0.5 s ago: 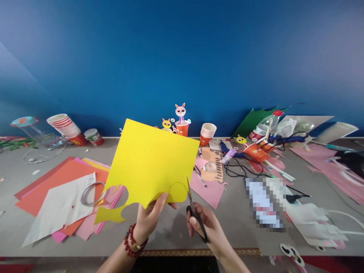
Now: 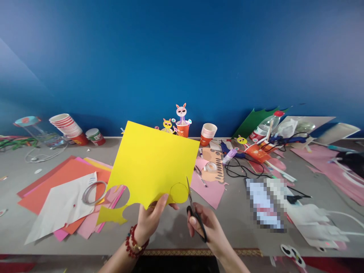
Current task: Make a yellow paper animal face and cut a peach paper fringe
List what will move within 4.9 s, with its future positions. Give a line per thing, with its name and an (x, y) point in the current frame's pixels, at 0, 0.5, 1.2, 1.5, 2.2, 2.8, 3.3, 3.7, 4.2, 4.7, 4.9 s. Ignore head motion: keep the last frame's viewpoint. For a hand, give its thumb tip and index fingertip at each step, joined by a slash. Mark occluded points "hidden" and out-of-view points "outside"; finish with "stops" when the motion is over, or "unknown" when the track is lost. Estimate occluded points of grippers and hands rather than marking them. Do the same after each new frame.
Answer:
yellow paper sheet: (154, 165) (154, 166) (152, 167) (153, 167) (157, 164) (159, 163) (160, 163) (165, 165) (168, 164) (171, 165) (172, 166)
black-handled scissors: (193, 209) (192, 210) (191, 209) (192, 209) (194, 212) (194, 213) (194, 213) (194, 213) (194, 214) stops
left hand: (167, 194)/(177, 202) (166, 195)/(175, 203) (165, 195)/(173, 206) (164, 195)/(172, 207) (164, 195)/(172, 200) (164, 194)/(170, 199) (163, 193)/(168, 198) (164, 196)/(169, 194) (163, 196)/(166, 196) (163, 197)/(166, 199) (164, 200)/(168, 203)
right hand: (189, 216)/(193, 223) (189, 216)/(192, 222) (188, 216)/(194, 224) (188, 217)/(195, 225) (190, 220)/(200, 226) (189, 220)/(202, 225) (190, 220)/(202, 227) (189, 225)/(202, 226) (191, 225)/(204, 227) (190, 228)/(205, 228) (189, 228)/(204, 227)

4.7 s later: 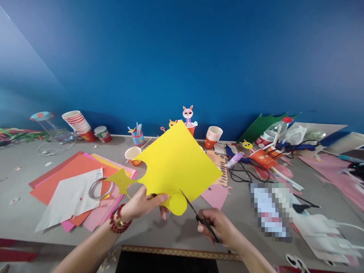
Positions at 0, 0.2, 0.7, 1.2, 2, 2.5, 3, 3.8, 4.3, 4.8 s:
yellow paper sheet: (176, 165) (177, 166) (181, 167) (187, 170) (190, 173) (191, 175) (191, 176) (192, 179) (195, 180) (195, 181)
black-handled scissors: (198, 217) (198, 218) (199, 219) (198, 220) (198, 221) (197, 221) (197, 222) stops
left hand: (168, 196)/(170, 199) (169, 199)/(172, 202) (170, 198)/(173, 197) (171, 197)/(172, 193) (171, 197)/(175, 191) (171, 197)/(175, 191) (172, 197)/(173, 197) (171, 184)/(169, 184) stops
right hand: (193, 228)/(208, 230) (192, 229)/(207, 229) (194, 229)/(209, 231) (193, 232)/(209, 232) (194, 232)/(210, 233) (194, 234)/(211, 234) (192, 235)/(209, 234) (192, 226)/(199, 242) (195, 228)/(201, 239) (193, 230)/(203, 239)

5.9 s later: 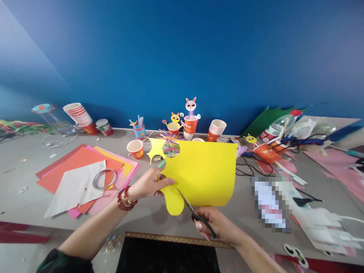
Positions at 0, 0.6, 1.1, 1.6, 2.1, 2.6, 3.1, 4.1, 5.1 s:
yellow paper sheet: (198, 171) (202, 173) (207, 175) (209, 176) (210, 168) (213, 172) (214, 174) (213, 179) (209, 183)
left hand: (174, 180)/(175, 180) (175, 181)/(175, 181) (177, 182)/(177, 180) (178, 183)/(178, 182) (170, 181)/(172, 180) (179, 190)/(174, 199) (180, 191)/(177, 200) stops
right hand: (194, 223)/(202, 228) (195, 223)/(202, 229) (195, 225)/(203, 230) (194, 226)/(203, 229) (193, 214)/(202, 222) (194, 217)/(199, 226) (194, 218)/(199, 223) stops

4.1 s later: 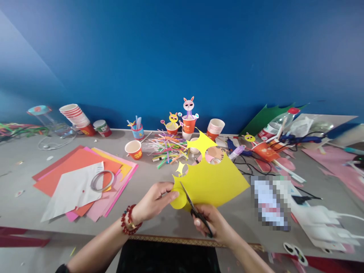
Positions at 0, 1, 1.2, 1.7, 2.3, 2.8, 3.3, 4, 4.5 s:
yellow paper sheet: (212, 179) (208, 183) (210, 185) (209, 187) (207, 189) (208, 191) (208, 192) (208, 195) (208, 196)
left hand: (179, 191)/(173, 201) (180, 192)/(173, 202) (180, 192)/(172, 202) (180, 192)/(175, 201) (179, 190)/(179, 193) (182, 193)/(182, 200) (182, 193)/(180, 201) (182, 194)/(178, 204) (184, 195)/(181, 204)

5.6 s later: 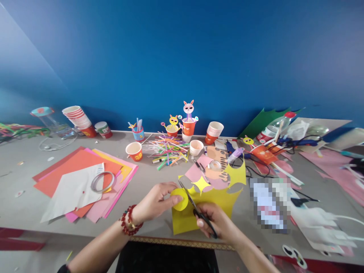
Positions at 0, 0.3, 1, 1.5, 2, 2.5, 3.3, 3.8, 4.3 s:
yellow paper sheet: (209, 199) (207, 199) (202, 202) (195, 207) (194, 212) (193, 212) (193, 216) (200, 212) (125, 192)
black-handled scissors: (197, 210) (197, 210) (197, 210) (198, 210) (197, 211) (196, 209) (209, 188) (240, 192) (250, 196)
small yellow paper circle: hidden hidden hidden hidden (179, 201) (176, 199) (190, 195) (217, 195) (227, 194)
left hand: (183, 196)/(181, 204) (184, 195)/(181, 203) (183, 196)/(181, 206) (184, 195)/(181, 203) (182, 197)/(180, 204) (180, 195)/(178, 202) (185, 237)/(184, 202) (175, 222)/(186, 217) (110, 216)/(122, 202)
right hand: (196, 221)/(201, 225) (196, 220)/(203, 225) (197, 223)/(203, 225) (197, 221)/(206, 224) (196, 223)/(207, 223) (192, 218)/(207, 220) (197, 195)/(201, 192) (224, 194)/(228, 193) (233, 194)/(240, 195)

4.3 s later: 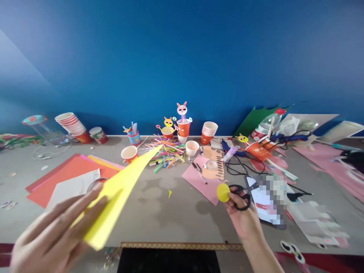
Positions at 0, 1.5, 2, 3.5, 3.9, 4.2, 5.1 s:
yellow paper sheet: (118, 197) (160, 210) (162, 213) stops
black-handled scissors: (245, 193) (213, 180) (203, 171) (214, 171) (219, 171) (219, 170) (213, 178)
peach-pink paper piece: (203, 180) (203, 180) (204, 180) (207, 193) (204, 182) (205, 166) (193, 177)
left hand: (104, 223)/(116, 208) (157, 187)/(159, 186) (190, 179)/(185, 173) (195, 168)/(194, 166) (191, 157)/(193, 158) (182, 147)/(186, 146) (176, 165)/(176, 165)
right hand: (228, 193)/(235, 193) (209, 186)/(212, 181) (205, 178)/(206, 174) (214, 176)/(214, 173) (216, 172)/(219, 173) (215, 172)/(217, 173) (202, 179)/(207, 167)

